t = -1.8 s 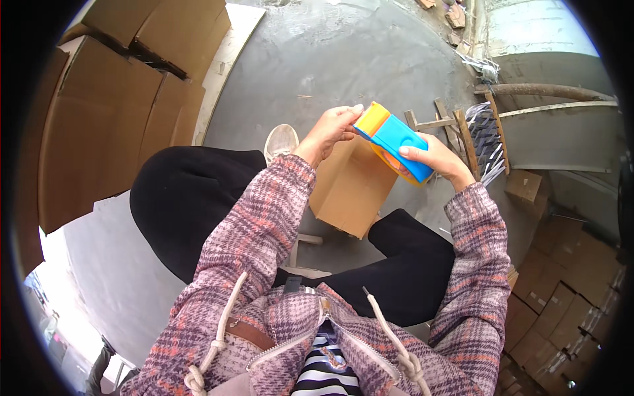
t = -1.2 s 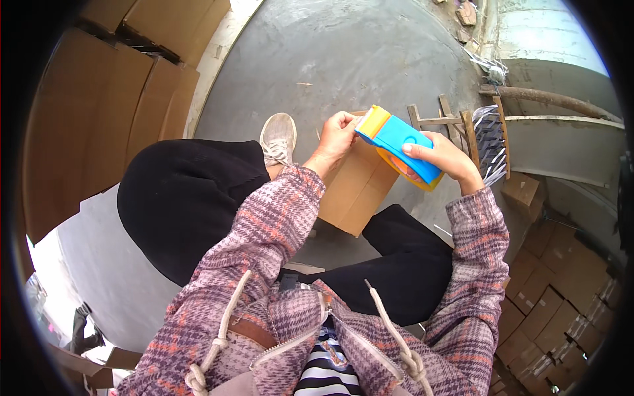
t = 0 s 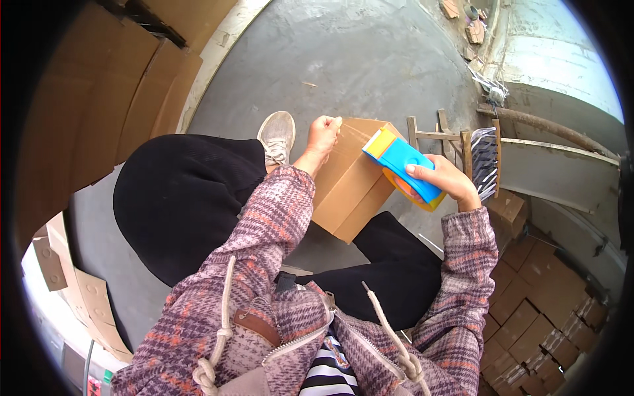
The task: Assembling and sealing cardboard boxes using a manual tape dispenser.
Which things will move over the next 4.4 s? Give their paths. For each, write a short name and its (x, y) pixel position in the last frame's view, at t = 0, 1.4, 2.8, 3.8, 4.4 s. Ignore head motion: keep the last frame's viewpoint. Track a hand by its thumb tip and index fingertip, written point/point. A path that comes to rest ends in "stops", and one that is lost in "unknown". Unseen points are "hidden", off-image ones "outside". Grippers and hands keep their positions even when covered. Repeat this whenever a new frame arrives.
blue and orange tape dispenser: (404, 166) (406, 169) (402, 167) (415, 191) (412, 188)
left hand: (346, 121)/(342, 127) (361, 182)/(364, 155) (346, 229)/(375, 216) (344, 227)/(371, 214) (366, 194)/(383, 158)
right hand: (409, 169)/(409, 171) (405, 169)/(407, 170) (398, 165)/(402, 162) (417, 191)/(420, 190) (415, 189)/(415, 185)

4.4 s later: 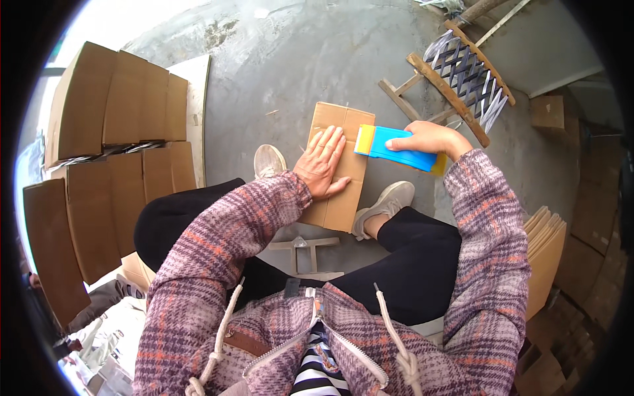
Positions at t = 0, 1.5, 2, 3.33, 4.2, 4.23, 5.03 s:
blue and orange tape dispenser: (398, 148) (395, 151) (404, 146) (476, 88) (472, 79) (474, 80) (389, 202)
right hand: (390, 147)/(407, 143) (376, 148)/(390, 147) (386, 142)/(403, 141) (383, 117)/(370, 107) (460, 72)/(488, 78) (459, 76)/(487, 82) (385, 237)/(394, 207)

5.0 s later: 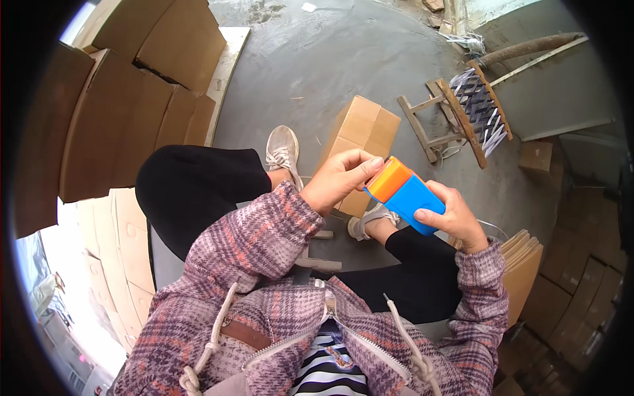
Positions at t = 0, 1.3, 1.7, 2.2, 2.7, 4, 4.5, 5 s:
blue and orange tape dispenser: (407, 196) (388, 191) (388, 192) (387, 189) (387, 190) (392, 199) (398, 204) (395, 203)
left hand: (378, 161)/(383, 166) (316, 155)/(319, 160) (328, 163)/(328, 163) (325, 162)/(322, 150) (336, 175)/(329, 163) (344, 219)/(365, 215) (340, 221)/(361, 214) (350, 195)/(369, 170)
right hand: (417, 216)/(418, 197) (382, 191)/(398, 192) (384, 191)/(399, 192) (382, 190)/(399, 192) (379, 189)/(396, 193) (391, 197)/(405, 199) (397, 199)/(408, 203) (395, 200)/(407, 204)

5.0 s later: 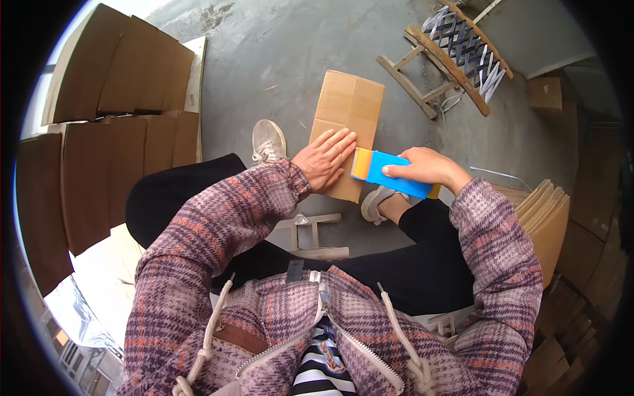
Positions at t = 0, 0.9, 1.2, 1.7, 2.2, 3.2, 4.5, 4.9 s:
blue and orange tape dispenser: (394, 172) (402, 176) (393, 172) (393, 128) (385, 119) (369, 199) (387, 139) (393, 148)
small brown cardboard box: (346, 135) (346, 135) (346, 135) (346, 135) (336, 133) (338, 126) (333, 119) (333, 119)
right hand: (386, 172)/(404, 172) (402, 178)/(409, 174) (380, 169)/(391, 168) (388, 124)/(396, 139) (374, 122)/(385, 131) (388, 198)/(374, 195) (400, 146)/(403, 141) (404, 158)/(407, 148)

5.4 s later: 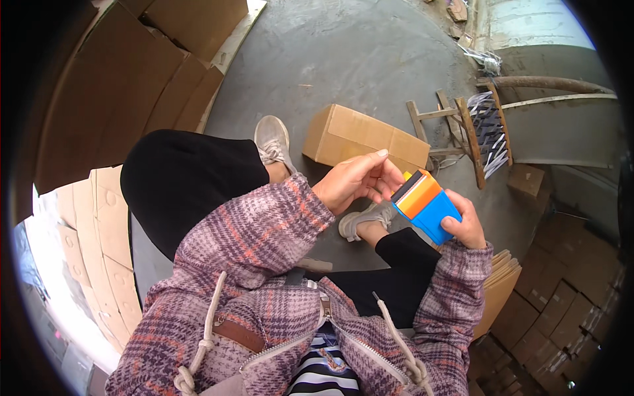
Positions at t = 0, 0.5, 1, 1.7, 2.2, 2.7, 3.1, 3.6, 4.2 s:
blue and orange tape dispenser: (427, 206) (405, 173) (397, 161) (390, 157) stops
left hand: (389, 158)/(402, 178) (348, 133)/(350, 140) (302, 119)/(305, 126) (298, 118)/(301, 124) (306, 126)/(309, 130) (319, 131)/(318, 130) (324, 137)/(320, 123) (328, 144)/(319, 131) (345, 123)/(324, 113)
right hand: (445, 219)/(432, 206) (419, 185)/(425, 177) (403, 161)/(411, 155) (393, 156)/(403, 152) (391, 156)/(401, 151) (391, 156)/(402, 153) (393, 154)/(404, 149) (388, 155)/(399, 151) (387, 153)/(400, 151)

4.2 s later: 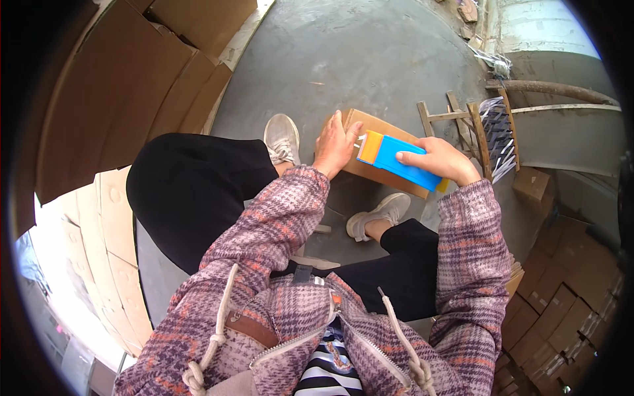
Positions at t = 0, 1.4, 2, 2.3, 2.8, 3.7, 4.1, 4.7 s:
blue and orange tape dispenser: (401, 160) (432, 176) (431, 177) (430, 177) (429, 176) (430, 178) (436, 182) (464, 197)
left hand: (358, 124)/(336, 113) (349, 122)/(330, 110) (363, 140)/(332, 106) (348, 119)/(333, 108) (337, 129)/(324, 125) (397, 142)/(396, 116) (394, 142)/(393, 117) unknown
right hand: (401, 157)/(412, 154) (434, 175)/(440, 174) (428, 174)/(442, 171) (426, 173)/(440, 172) (424, 173)/(437, 171) (427, 176)/(436, 171) (436, 181)/(442, 176) (469, 199)/(466, 198)

